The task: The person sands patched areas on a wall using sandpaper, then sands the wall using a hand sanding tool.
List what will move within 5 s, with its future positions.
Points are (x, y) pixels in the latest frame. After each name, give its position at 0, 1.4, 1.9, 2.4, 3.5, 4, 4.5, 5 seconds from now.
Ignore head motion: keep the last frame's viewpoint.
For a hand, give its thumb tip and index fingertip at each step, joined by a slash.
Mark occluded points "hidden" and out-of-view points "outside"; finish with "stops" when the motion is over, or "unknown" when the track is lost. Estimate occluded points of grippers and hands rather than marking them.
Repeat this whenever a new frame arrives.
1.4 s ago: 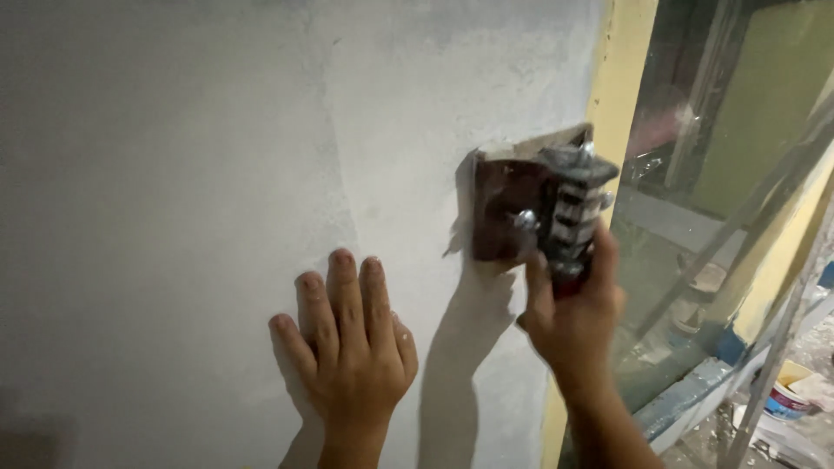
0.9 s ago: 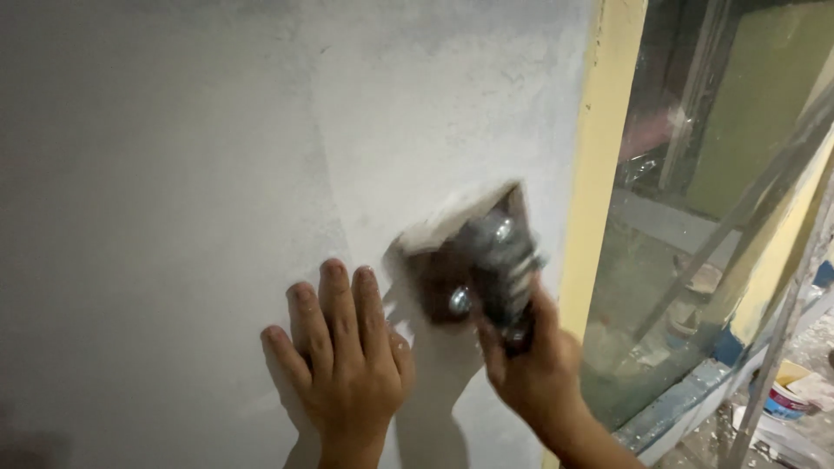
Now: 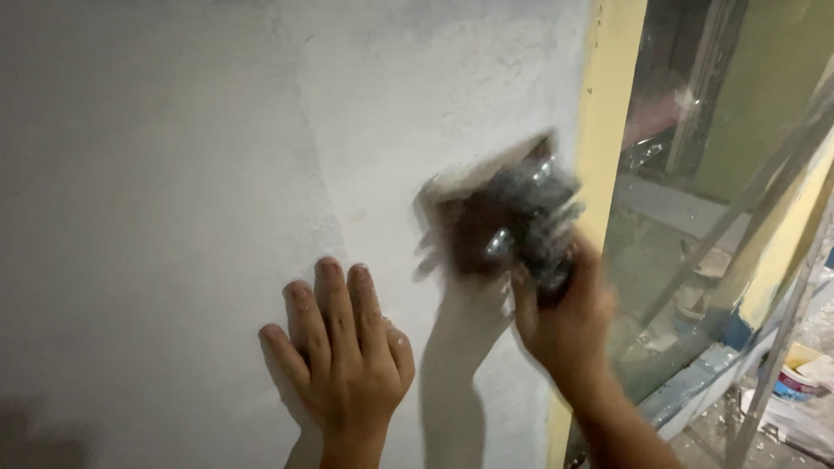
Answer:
brown and black hand sanding tool: (508, 218) (501, 216) (473, 246) (499, 220) (475, 239) (467, 238) (525, 176) (558, 152)
left hand: (373, 320)/(352, 264) (376, 303)/(353, 248) (385, 303)/(359, 247) (386, 299)/(364, 242) (386, 298)/(361, 242) (378, 301)/(357, 243) (374, 303)/(346, 247) (372, 304)/(346, 250)
right hand: (514, 274)/(561, 231) (513, 260)/(561, 219) (489, 294)/(538, 244) (513, 272)/(564, 227) (500, 277)/(549, 232) (501, 281)/(541, 233) (528, 243)/(571, 207) (539, 230)/(587, 191)

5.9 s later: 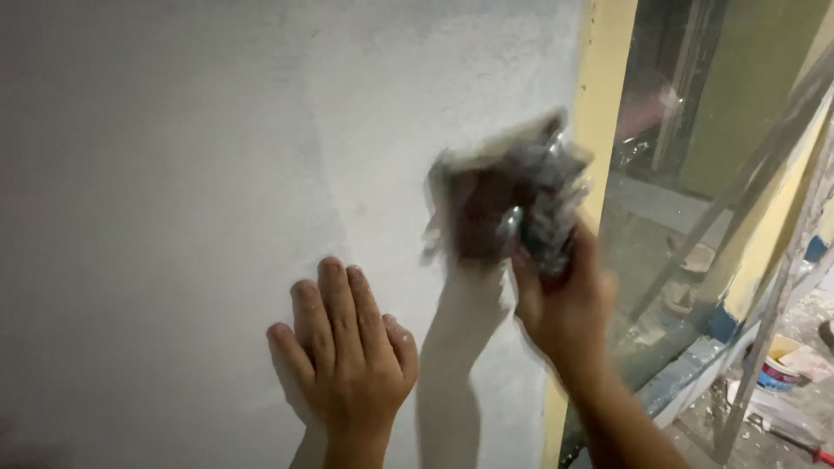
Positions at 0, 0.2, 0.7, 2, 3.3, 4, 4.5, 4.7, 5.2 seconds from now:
brown and black hand sanding tool: (515, 198) (485, 249) (538, 187) (525, 279) (598, 315) (566, 380) (535, 415) (526, 434) outside
left hand: (378, 319)/(348, 268) (380, 321)/(351, 270) (378, 330)/(349, 280) (407, 302)/(382, 250) (553, 387)/(527, 334) outside/(502, 413) outside outside outside
right hand: (519, 259)/(560, 223) (503, 295)/(548, 248) (528, 251)/(570, 212) (531, 329)/(571, 284) (625, 361)/(629, 317) (601, 425)/(599, 375) (571, 457)/(564, 405) outside/(553, 420) outside

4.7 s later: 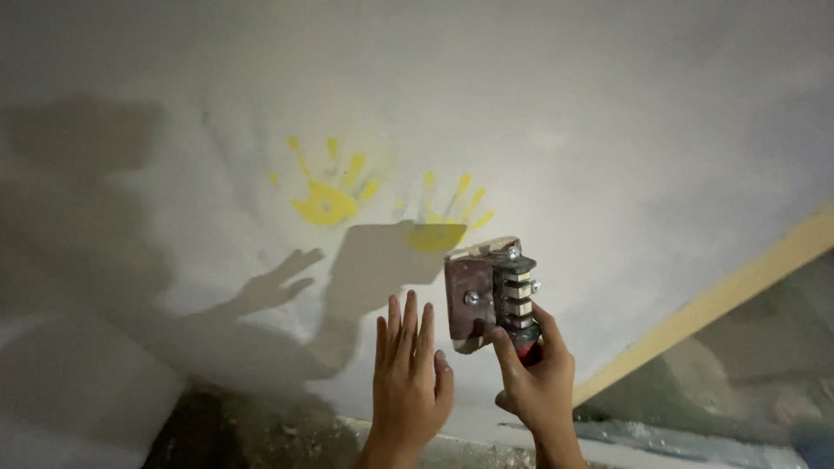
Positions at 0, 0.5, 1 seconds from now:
brown and black hand sanding tool: (493, 297) (457, 325) (407, 346)
left hand: (437, 355)/(427, 305) (415, 411)/(393, 361) (351, 439)/(321, 392)
right hand: (497, 331)/(519, 306) (472, 362)/(487, 327) (417, 385)/(442, 345)

